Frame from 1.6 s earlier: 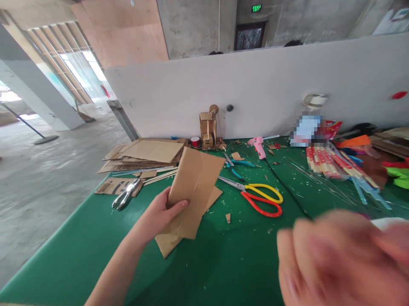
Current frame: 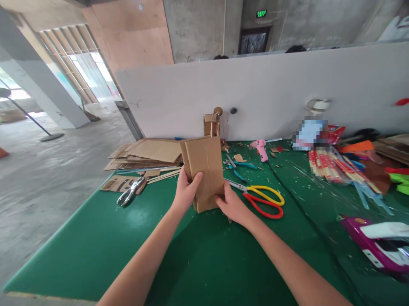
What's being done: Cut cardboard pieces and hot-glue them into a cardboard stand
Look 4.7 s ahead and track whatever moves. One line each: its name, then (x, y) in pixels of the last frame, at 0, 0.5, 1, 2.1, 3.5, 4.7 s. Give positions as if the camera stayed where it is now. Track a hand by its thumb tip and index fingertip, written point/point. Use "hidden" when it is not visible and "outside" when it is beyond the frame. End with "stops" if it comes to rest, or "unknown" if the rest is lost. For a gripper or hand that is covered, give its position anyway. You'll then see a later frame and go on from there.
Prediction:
narrow rectangular cardboard piece: (206, 173) (207, 174) (211, 180) (209, 193) (218, 205) (209, 197)
wider rectangular cardboard piece: (186, 162) (198, 165) (210, 169) (224, 182) hidden (220, 219)
left hand: (200, 171)/(196, 164) (203, 173)/(199, 167) (210, 186)/(210, 182) (203, 183)/(199, 169) (216, 197)/(211, 170) (207, 195)/(203, 194)
right hand: (215, 195)/(214, 182) (214, 195)/(214, 183) (222, 191)/(218, 186) (220, 185)/(219, 176) (237, 175)/(241, 162) (215, 190)/(218, 181)

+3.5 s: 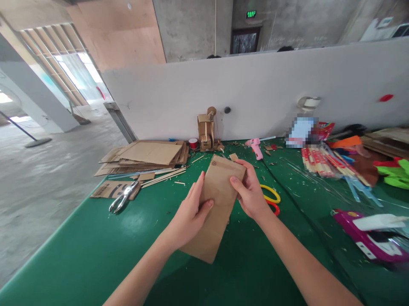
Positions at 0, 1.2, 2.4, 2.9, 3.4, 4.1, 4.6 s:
narrow rectangular cardboard piece: (214, 208) (205, 199) (251, 172) (222, 227) (208, 209) (208, 207) (208, 210)
wider rectangular cardboard piece: hidden (217, 221) (206, 213) (212, 243) (201, 224) (206, 224) (205, 227)
left hand: (211, 200)/(205, 172) (203, 198)/(199, 196) (185, 212)/(197, 208) (184, 214)/(200, 189) (190, 216)/(199, 191) (182, 216)/(190, 189) (182, 219)/(193, 193)
right hand: (232, 176)/(235, 162) (211, 191)/(213, 183) (252, 166)/(253, 152) (211, 206)/(212, 191) (214, 226)/(220, 197) (244, 222)/(233, 199) (235, 232)/(234, 199)

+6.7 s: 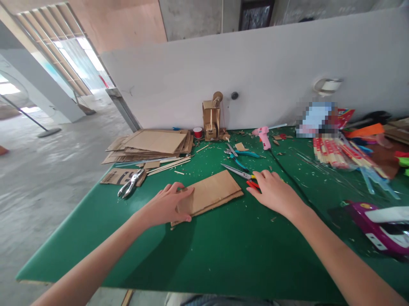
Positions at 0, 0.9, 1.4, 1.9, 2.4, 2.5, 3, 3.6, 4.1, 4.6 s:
narrow rectangular cardboard piece: (206, 193) (202, 170) (205, 169) (190, 161) (215, 172) (213, 172) (211, 172) (218, 175) (212, 170) (200, 191)
wider rectangular cardboard piece: (211, 205) (189, 201) stops
scissors with red and yellow handles: (253, 178) (251, 174) (243, 182) (240, 185) (248, 179) (247, 179) (244, 183) (247, 181) (247, 178) (276, 177)
left hand: (189, 217)/(195, 189) (209, 181)/(203, 171) (213, 182)/(206, 172) (201, 172)/(193, 164) (225, 186)/(216, 173) (222, 185)/(212, 173) (220, 184)/(211, 174) (228, 191)/(220, 179) (218, 184)/(211, 173) (192, 191)/(193, 180)
right hand: (250, 187)/(255, 179) (245, 186)/(252, 189) (232, 193)/(238, 197) (233, 197)/(243, 199) (235, 190)/(243, 191) (234, 191)/(243, 192) (236, 191)/(246, 197) (236, 192)/(245, 198) (238, 189)/(242, 193) (269, 181)/(286, 189)

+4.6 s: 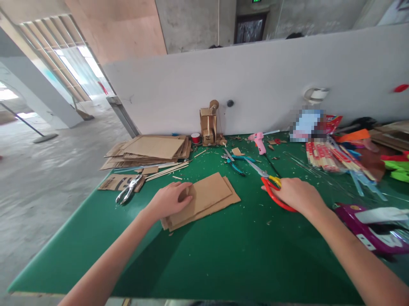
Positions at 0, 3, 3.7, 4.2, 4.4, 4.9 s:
narrow rectangular cardboard piece: (197, 196) (205, 192) stops
left hand: (189, 196)/(191, 185) (219, 185)/(215, 168) (221, 187)/(209, 167) (193, 190)/(192, 191) (192, 193)/(190, 196) (205, 188)/(200, 181)
right hand: (264, 185)/(280, 193) (185, 145)/(185, 139) (225, 187)/(219, 185) stops

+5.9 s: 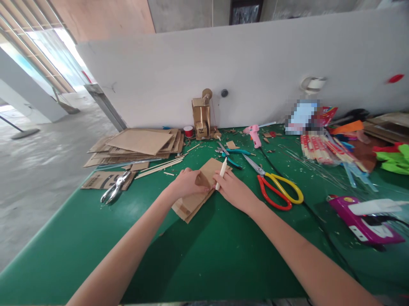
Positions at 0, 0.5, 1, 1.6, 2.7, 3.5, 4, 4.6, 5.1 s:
white pen: (221, 173) (222, 173) (223, 173) (250, 173) (238, 177) (237, 179) (238, 177) (237, 177) (220, 202)
left hand: (209, 190)/(201, 177) (210, 191)/(202, 180) (208, 191)/(202, 173) (208, 191)/(212, 174) (209, 190)/(216, 177) stops
right hand: (218, 185)/(213, 182) (218, 185)/(214, 181) (218, 184)/(214, 179) (239, 167)/(243, 171) (231, 175)/(228, 175) (230, 177)/(226, 176) (230, 176)/(227, 176) (229, 176)/(226, 178) (214, 199)/(210, 200)

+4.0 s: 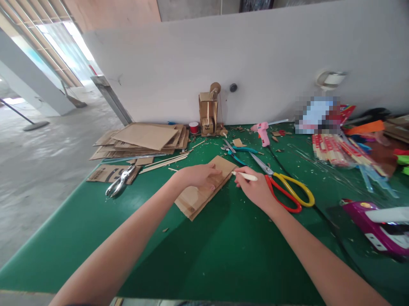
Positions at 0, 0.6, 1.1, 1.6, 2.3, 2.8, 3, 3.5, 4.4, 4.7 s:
white pen: (245, 176) (245, 176) (226, 201) (226, 203) (211, 226) (204, 234) (196, 249) (212, 229) (202, 238) (206, 237)
right hand: (237, 174)/(233, 174) (236, 175)/(233, 176) (219, 198)/(215, 198) (220, 196)/(217, 196) (204, 218)/(203, 218) (200, 223)/(201, 224) (187, 243)/(189, 241) (206, 220)/(206, 221) (197, 228)/(200, 233) (201, 227)/(203, 232)

